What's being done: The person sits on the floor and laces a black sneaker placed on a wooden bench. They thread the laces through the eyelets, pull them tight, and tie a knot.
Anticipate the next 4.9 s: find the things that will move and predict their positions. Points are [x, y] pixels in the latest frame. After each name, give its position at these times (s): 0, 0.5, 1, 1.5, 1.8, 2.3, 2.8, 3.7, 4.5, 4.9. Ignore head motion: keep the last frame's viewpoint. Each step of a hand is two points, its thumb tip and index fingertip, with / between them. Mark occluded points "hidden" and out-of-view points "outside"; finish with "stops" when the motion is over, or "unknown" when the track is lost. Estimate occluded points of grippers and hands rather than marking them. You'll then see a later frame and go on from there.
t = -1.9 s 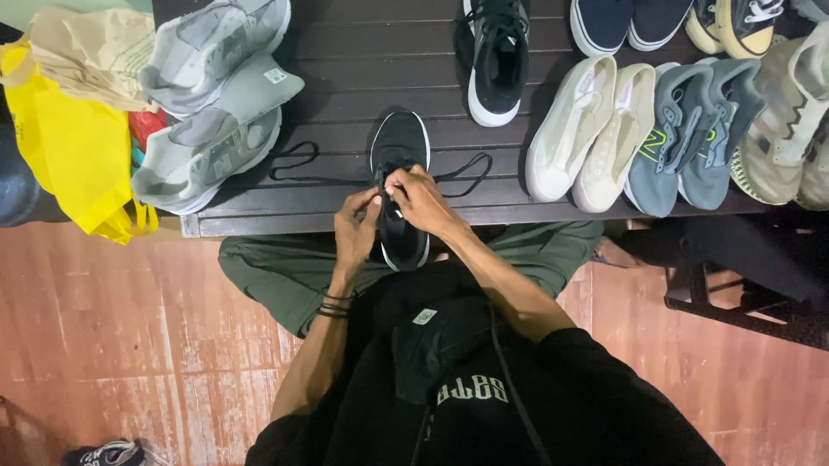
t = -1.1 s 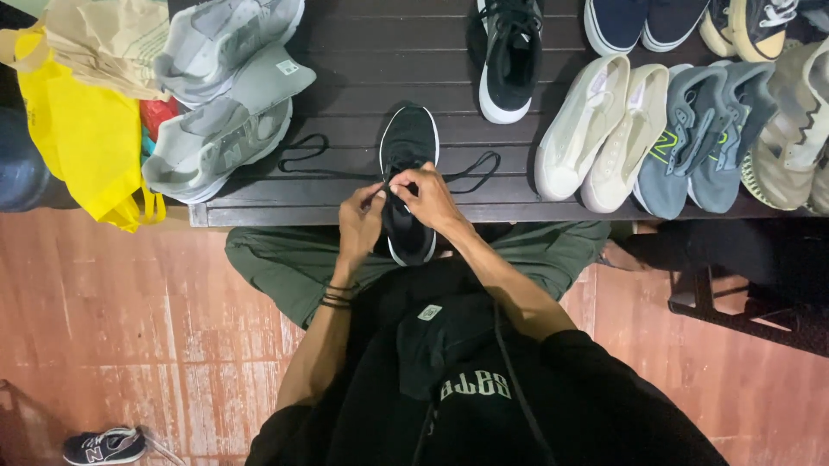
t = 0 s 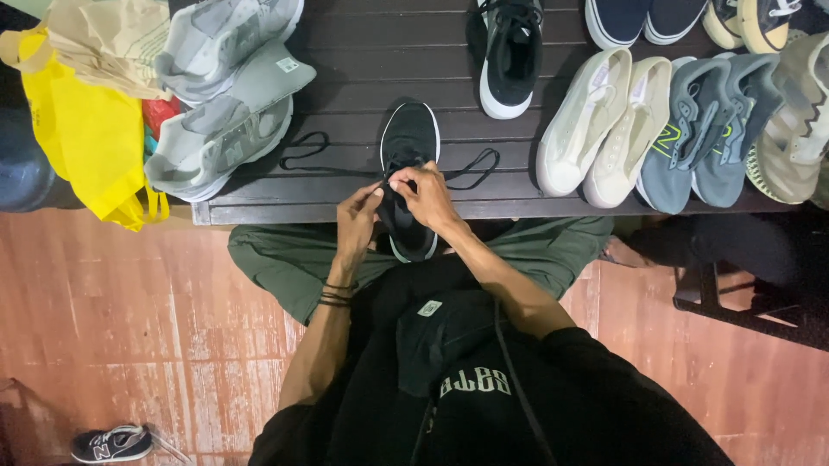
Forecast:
black shoelace: [392, 175] [395, 178] [395, 177] [396, 175] [388, 180] [385, 178] [386, 180] [380, 177] [372, 180] [373, 183]
left hand: [381, 192]/[382, 185] [401, 190]/[388, 181] [404, 189]/[391, 180] [317, 194]/[321, 191] [144, 321]/[148, 308] [323, 207]/[322, 198] [380, 191]/[383, 196] [230, 188]/[238, 182] outside [73, 320]/[90, 346]
right hand: [392, 186]/[390, 181] [399, 188]/[395, 182] [403, 185]/[392, 162] [414, 201]/[413, 152] [428, 198]/[438, 157] [423, 194]/[423, 164] [422, 195]/[419, 166] [420, 193]/[422, 163] [420, 193]/[423, 166] [417, 197]/[429, 170]

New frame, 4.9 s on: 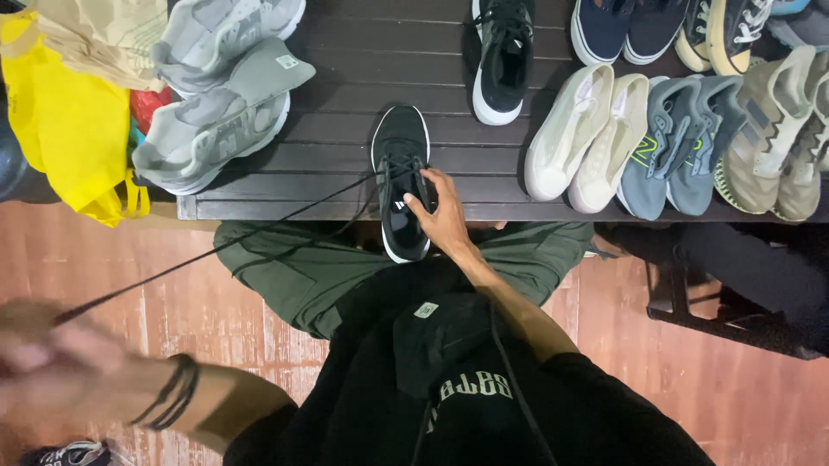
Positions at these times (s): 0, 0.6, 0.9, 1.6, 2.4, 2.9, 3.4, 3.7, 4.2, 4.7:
black shoelace: [370, 177] [407, 172] [414, 168] [415, 169] [415, 171] [421, 176] [402, 176] [404, 176] stops
left hand: [58, 300]/[75, 326] [408, 183]/[407, 173] [426, 178]/[423, 178] [423, 183]/[424, 182] [401, 180]/[380, 146] [398, 187]/[382, 173] [380, 189]/[382, 189] [374, 188]/[376, 192] [279, 217]/[272, 237] [64, 208]/[92, 246]
right hand: [409, 197]/[421, 171] [428, 188]/[426, 176] [435, 183]/[432, 175] [436, 183]/[434, 176] [523, 157]/[519, 156] [607, 154]/[597, 156] [424, 184]/[425, 185] [436, 191]/[437, 194] [572, 185]/[567, 193] [789, 196]/[769, 202]

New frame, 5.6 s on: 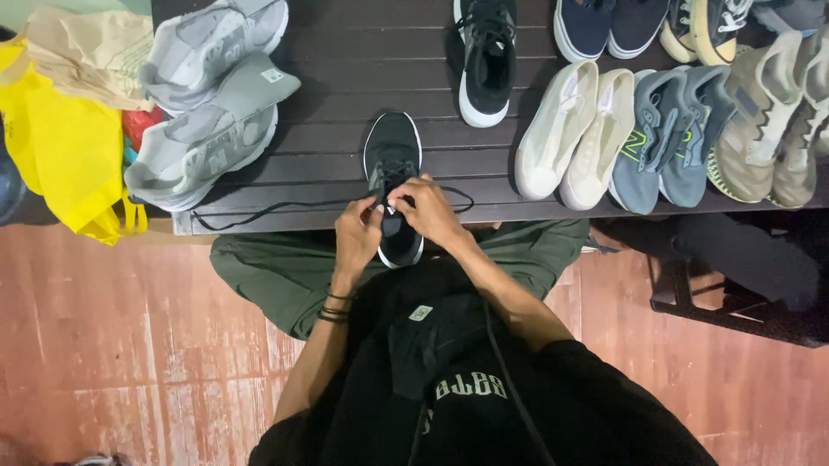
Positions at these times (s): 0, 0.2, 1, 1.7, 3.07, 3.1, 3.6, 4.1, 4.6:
left hand: [381, 206]/[376, 198] [374, 206]/[372, 199] [382, 211]/[379, 199] [374, 211]/[372, 200] [201, 308]/[198, 304] [208, 302]/[202, 300] [370, 202]/[372, 194] [369, 201]/[371, 210] [366, 204]/[364, 213]
right hand: [392, 203]/[389, 200] [390, 205]/[387, 203] [391, 205]/[390, 203] [384, 205]/[386, 205] [407, 200]/[401, 162] [407, 200]/[402, 163] [402, 202]/[399, 179] [387, 202]/[388, 201] [392, 201]/[389, 188]

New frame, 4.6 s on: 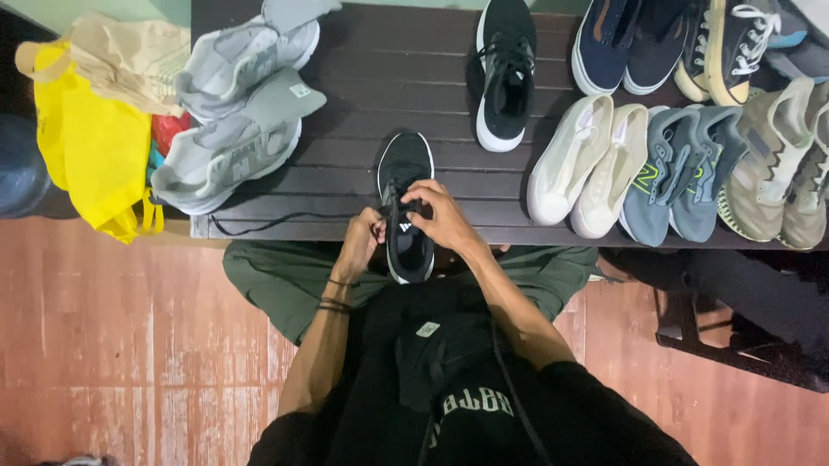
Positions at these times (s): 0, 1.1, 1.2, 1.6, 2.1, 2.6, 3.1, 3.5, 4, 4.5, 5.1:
black shoelace: [391, 207] [386, 206] [380, 206] [380, 206] [404, 204] [420, 201] stops
left hand: [380, 217]/[377, 225] [200, 225]/[205, 213] [138, 251]/[144, 232] [15, 306]/[5, 290] [372, 212]/[377, 209] [426, 209]/[427, 210] [431, 214]/[432, 214] [436, 218]/[434, 217] [430, 219]/[429, 217] [428, 213]/[429, 208] [424, 212]/[427, 205]
right hand: [406, 216]/[404, 203] [413, 212]/[409, 201] [413, 211]/[408, 202] [413, 212]/[410, 203] [419, 223]/[428, 209] [437, 214]/[437, 204] stops

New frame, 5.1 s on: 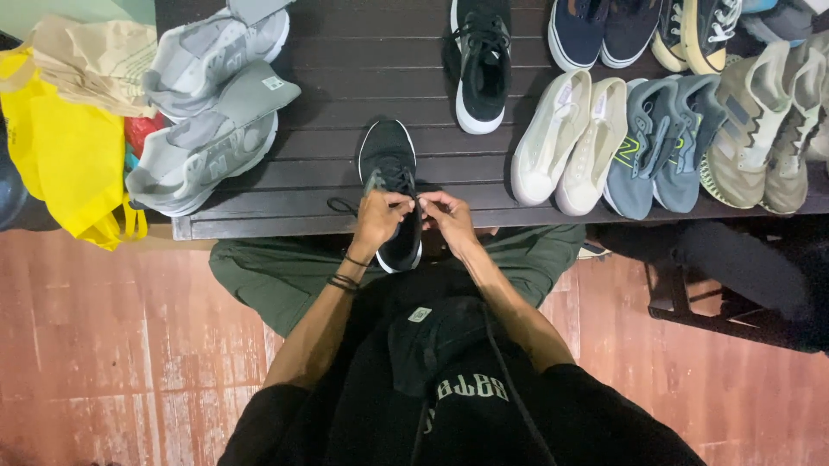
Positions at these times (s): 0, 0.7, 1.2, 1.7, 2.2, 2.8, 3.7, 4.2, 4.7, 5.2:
black shoelace: [403, 193] [415, 193] [405, 187] [406, 195] [404, 194] [395, 191] [395, 195] [391, 194] stops
left hand: [409, 203]/[411, 197] [383, 208]/[368, 191] [379, 200]/[374, 194] [387, 206]/[377, 192] [382, 208]/[376, 194] [381, 198]/[380, 193] [362, 216]/[359, 218] [250, 236]/[251, 245] [102, 280]/[116, 298] [76, 200]/[86, 235]
right hand: [419, 200]/[417, 196] [668, 177]/[652, 181] [417, 200]/[412, 188] [415, 207]/[413, 197] [417, 205]/[416, 207] [416, 207]/[414, 207] [433, 212]/[434, 215] [571, 208]/[568, 212] [725, 193]/[701, 214] [707, 167]/[714, 147]

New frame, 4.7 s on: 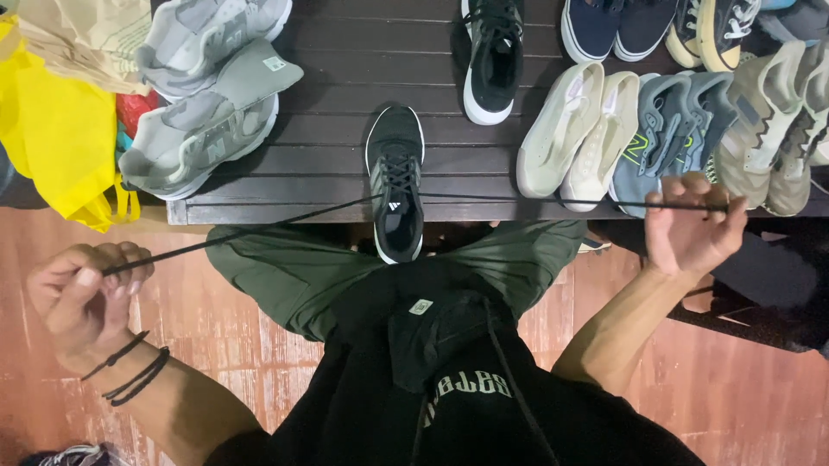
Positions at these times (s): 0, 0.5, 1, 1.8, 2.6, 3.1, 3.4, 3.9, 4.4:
black shoelace: [396, 186] [394, 186] [398, 178] [388, 183] [385, 182] [386, 183] [385, 182] [378, 180] [377, 191]
left hand: [97, 271]/[111, 288] [67, 184]/[78, 221] [394, 212]/[382, 201] [377, 207]/[377, 200] [373, 205]/[372, 202] [378, 206]/[379, 205] [376, 204]/[375, 202] [345, 204]/[350, 201] [195, 280]/[189, 282]
right hand: [742, 199]/[717, 219] [723, 171]/[732, 150] [417, 193]/[419, 187] [391, 205]/[393, 206] [383, 208]/[386, 207] [384, 205]/[386, 205] [385, 205]/[387, 203] [390, 211]/[384, 186] [406, 209]/[405, 176]

